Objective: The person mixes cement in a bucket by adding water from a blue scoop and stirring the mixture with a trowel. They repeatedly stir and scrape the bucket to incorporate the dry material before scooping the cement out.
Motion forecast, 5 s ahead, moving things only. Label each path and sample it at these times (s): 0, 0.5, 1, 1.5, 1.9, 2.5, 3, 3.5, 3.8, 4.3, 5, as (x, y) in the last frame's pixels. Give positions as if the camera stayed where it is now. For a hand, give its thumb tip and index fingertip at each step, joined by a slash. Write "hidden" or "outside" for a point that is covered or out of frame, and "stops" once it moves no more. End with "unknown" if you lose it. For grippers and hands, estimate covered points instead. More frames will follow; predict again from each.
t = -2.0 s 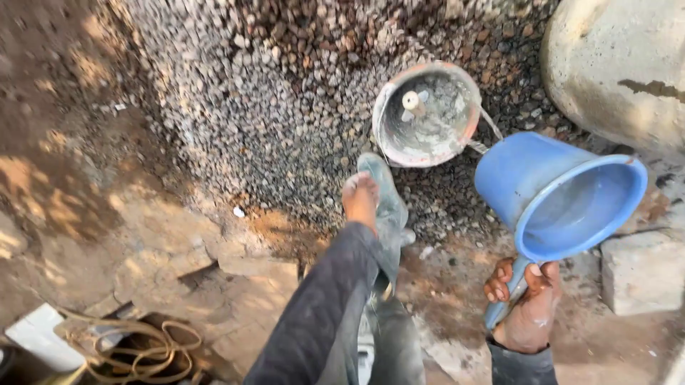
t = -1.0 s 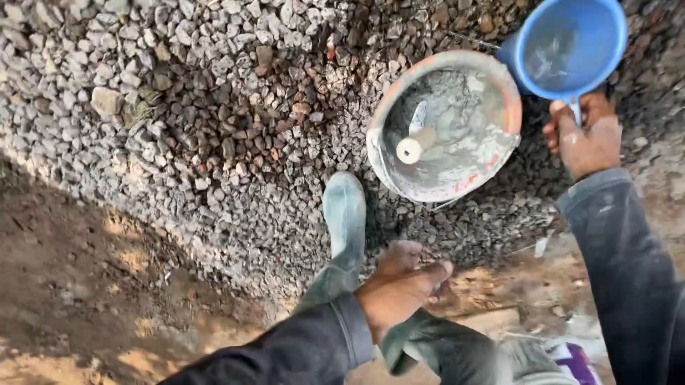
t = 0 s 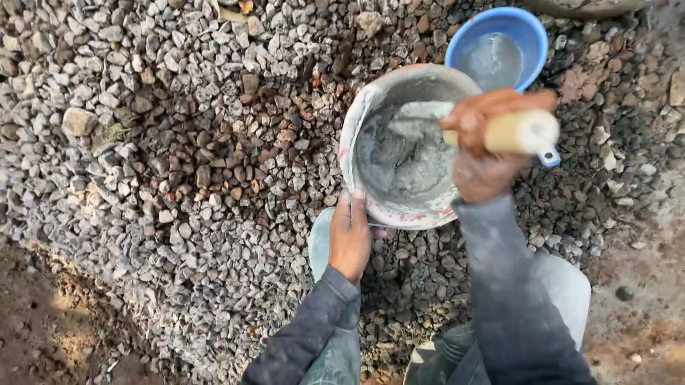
orange cement-coated bucket: (412, 147) (419, 157) (425, 155) (417, 156) (424, 167) (411, 173) (410, 179) (410, 186) (411, 182) (408, 184) (405, 184)
blue plastic water scoop: (499, 58) (499, 58) (499, 58) (499, 58) (499, 58) (499, 58) (499, 58) (499, 58) (499, 58) (562, 83) (521, 67)
wooden-handled trowel: (455, 130) (477, 163) (496, 177) (412, 168) (507, 135) (527, 140) (499, 204) (437, 224) (421, 236) stops
left hand: (358, 195)/(372, 198) (344, 184)/(350, 181) (346, 133)/(348, 143) (335, 126)/(341, 133) (370, 186)/(373, 190) (342, 213)/(353, 217) (348, 226)/(361, 226) (353, 236)/(372, 236) (353, 235)/(372, 233) (352, 236)/(371, 237) (350, 234)/(362, 237)
right hand: (471, 109)/(498, 102) (505, 158)/(511, 151) (524, 180)/(529, 186) (397, 177)/(411, 170) (550, 103)/(539, 110) (585, 118)/(567, 132) (549, 211)/(546, 193) (406, 273)/(431, 230) (543, 126)/(566, 109) (545, 156)/(541, 170) (529, 123)/(510, 140)

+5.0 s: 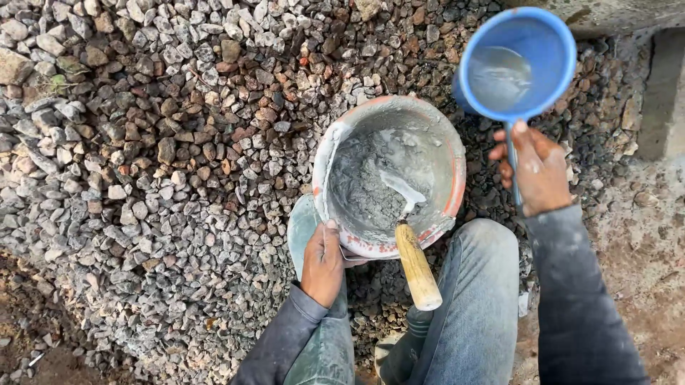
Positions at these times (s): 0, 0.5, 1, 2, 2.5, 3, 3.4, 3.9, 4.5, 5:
orange cement-coated bucket: (390, 176) (392, 176) (390, 178) (376, 180) (372, 180) (369, 182) (370, 183) (372, 178) stops
blue plastic water scoop: (515, 71) (467, 62) stops
wooden-handled trowel: (405, 229) (405, 229) (482, 192) (445, 173) (459, 184) (447, 197) (371, 210) (417, 165) (450, 166) (408, 188)
left hand: (333, 224)/(343, 227) (339, 232)/(346, 229) (311, 173)/(303, 161) (303, 186)/(313, 196) (298, 191)/(308, 199) (294, 193)/(307, 205) (289, 191)/(305, 198) (298, 198)/(309, 205) (296, 196)/(308, 202) (285, 220)/(270, 194)
right hand: (520, 126)/(499, 142) (505, 310)/(450, 247) (557, 226)/(549, 203) (472, 156)/(466, 161) (498, 177)/(479, 181) (459, 191)/(458, 194) (355, 236)/(373, 226) (421, 154)/(425, 152) (469, 156)/(463, 161) (419, 192)/(412, 184)

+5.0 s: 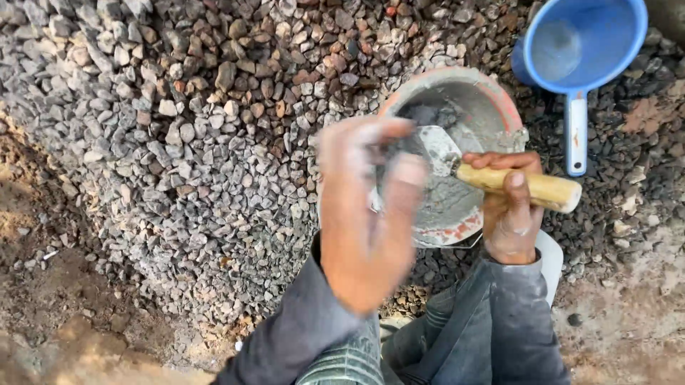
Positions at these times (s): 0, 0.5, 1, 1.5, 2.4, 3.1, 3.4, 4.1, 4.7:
orange cement-coated bucket: (449, 156) (449, 156) (449, 156) (450, 148) (444, 172) (447, 174) (451, 165) (456, 157) (453, 174)
wooden-handled trowel: (476, 173) (467, 182) (512, 195) (476, 154) (515, 181) (488, 226) (452, 236) (553, 222) (523, 191)
left hand: (385, 170)/(368, 138) (542, 191)/(536, 142) (456, 161)/(463, 114) (369, 125)/(374, 112) (406, 153)/(407, 131) (408, 155)/(410, 135) (397, 148)/(401, 129) (405, 123)/(411, 105) (438, 157)/(443, 132)
right hand: (512, 178)/(498, 168) (506, 182)/(498, 177) (541, 148)/(523, 157) (493, 141)/(485, 156) (562, 202)/(552, 184) (493, 264)/(506, 244) (440, 273)/(448, 272) (563, 263)/(579, 227) (543, 210)/(546, 193)

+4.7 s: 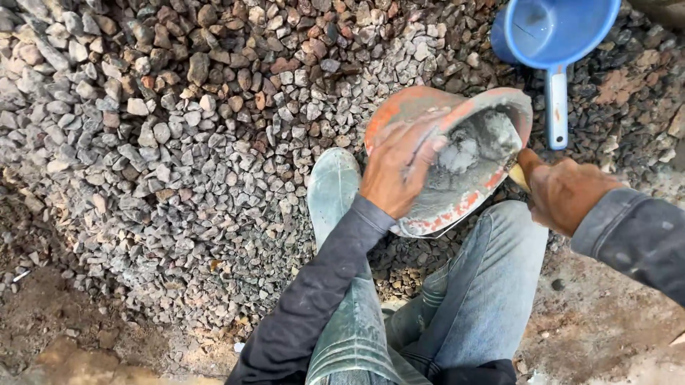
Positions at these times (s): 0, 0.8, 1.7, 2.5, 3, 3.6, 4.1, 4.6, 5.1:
orange cement-coated bucket: (447, 155) (443, 124) (473, 139) (479, 121) (481, 125) (467, 142) (467, 132) (482, 140) (468, 124)
wooden-handled trowel: (514, 167) (434, 182) (533, 147) (450, 197) (542, 127) (461, 218) (488, 210) (533, 138) (452, 208)
left hand: (437, 139)/(439, 113) (378, 95)/(382, 84) (491, 127)/(495, 103) (439, 97)/(444, 75) (451, 88)/(453, 67) (423, 123)/(426, 106) (418, 103)/(417, 88) (481, 115)/(483, 94) (405, 101)/(409, 85)
right hand: (534, 184)/(536, 167) (443, 192)/(428, 186) (564, 159)/(560, 143) (468, 214)/(452, 202) (568, 169)/(562, 137) (461, 245)/(450, 235) (494, 225)/(476, 219) (552, 156)/(548, 139) (448, 230)/(441, 221)

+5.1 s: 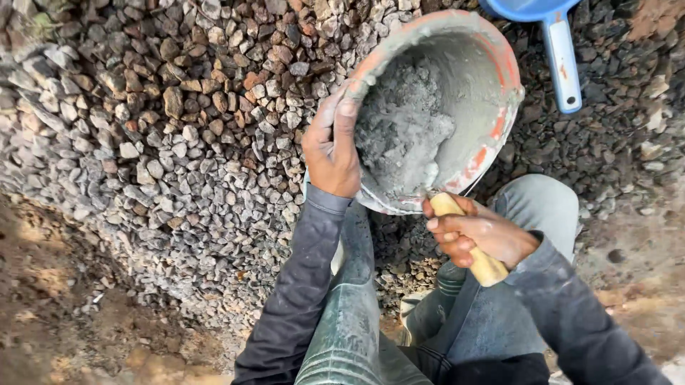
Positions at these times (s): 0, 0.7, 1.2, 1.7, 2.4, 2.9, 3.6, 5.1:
orange cement-coated bucket: (430, 112) (434, 94) (450, 110) (438, 109) (433, 105) (424, 110) (427, 108) (431, 136)
blue plastic water scoop: (535, 9) (535, 9) (535, 9) (535, 9) outside outside outside (395, 20)
wooden-handled trowel: (440, 201) (500, 212) (509, 116) (508, 117) (472, 144) (472, 144) (472, 144) (535, 117)
left hand: (345, 106)/(352, 86) (368, 84)/(364, 60) (440, 90)/(439, 59) (382, 108)/(381, 82) (348, 113)/(347, 90) (345, 114)/(345, 94) (346, 113)/(349, 98) (423, 129)/(418, 93)
right hand: (434, 228)/(427, 219) (517, 233)/(493, 231) (517, 127)/(524, 104) (500, 147)/(533, 138) (606, 41)/(636, 37) (580, 128)/(624, 117) (617, 34)/(616, 36) (524, 136)/(546, 116)

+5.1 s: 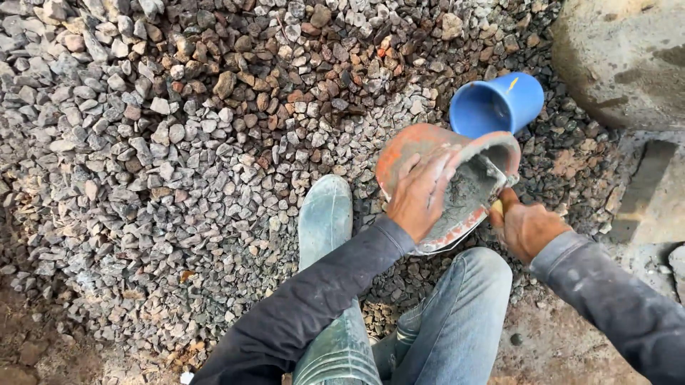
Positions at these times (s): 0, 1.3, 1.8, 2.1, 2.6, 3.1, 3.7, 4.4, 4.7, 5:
orange cement-coated bucket: (449, 184) (454, 174) (340, 191) (435, 176) (489, 176) (449, 180) (437, 193) (445, 173) (438, 174) (439, 182)
wooden-handled trowel: (498, 201) (489, 177) (502, 179) (511, 180) (526, 182) (499, 201) (439, 250) (472, 242) (446, 214) (418, 235)
left hand: (446, 177)/(449, 151) (427, 163)/(429, 142) (404, 190)/(405, 175) (464, 177)/(455, 160) (434, 160)/(434, 142) (396, 166)/(397, 149) (374, 188)/(374, 170) (393, 159)/(390, 142) (384, 167)/(381, 149) (376, 171)/(374, 152)
right hand: (493, 211)/(506, 202) (494, 206)/(501, 184) unknown

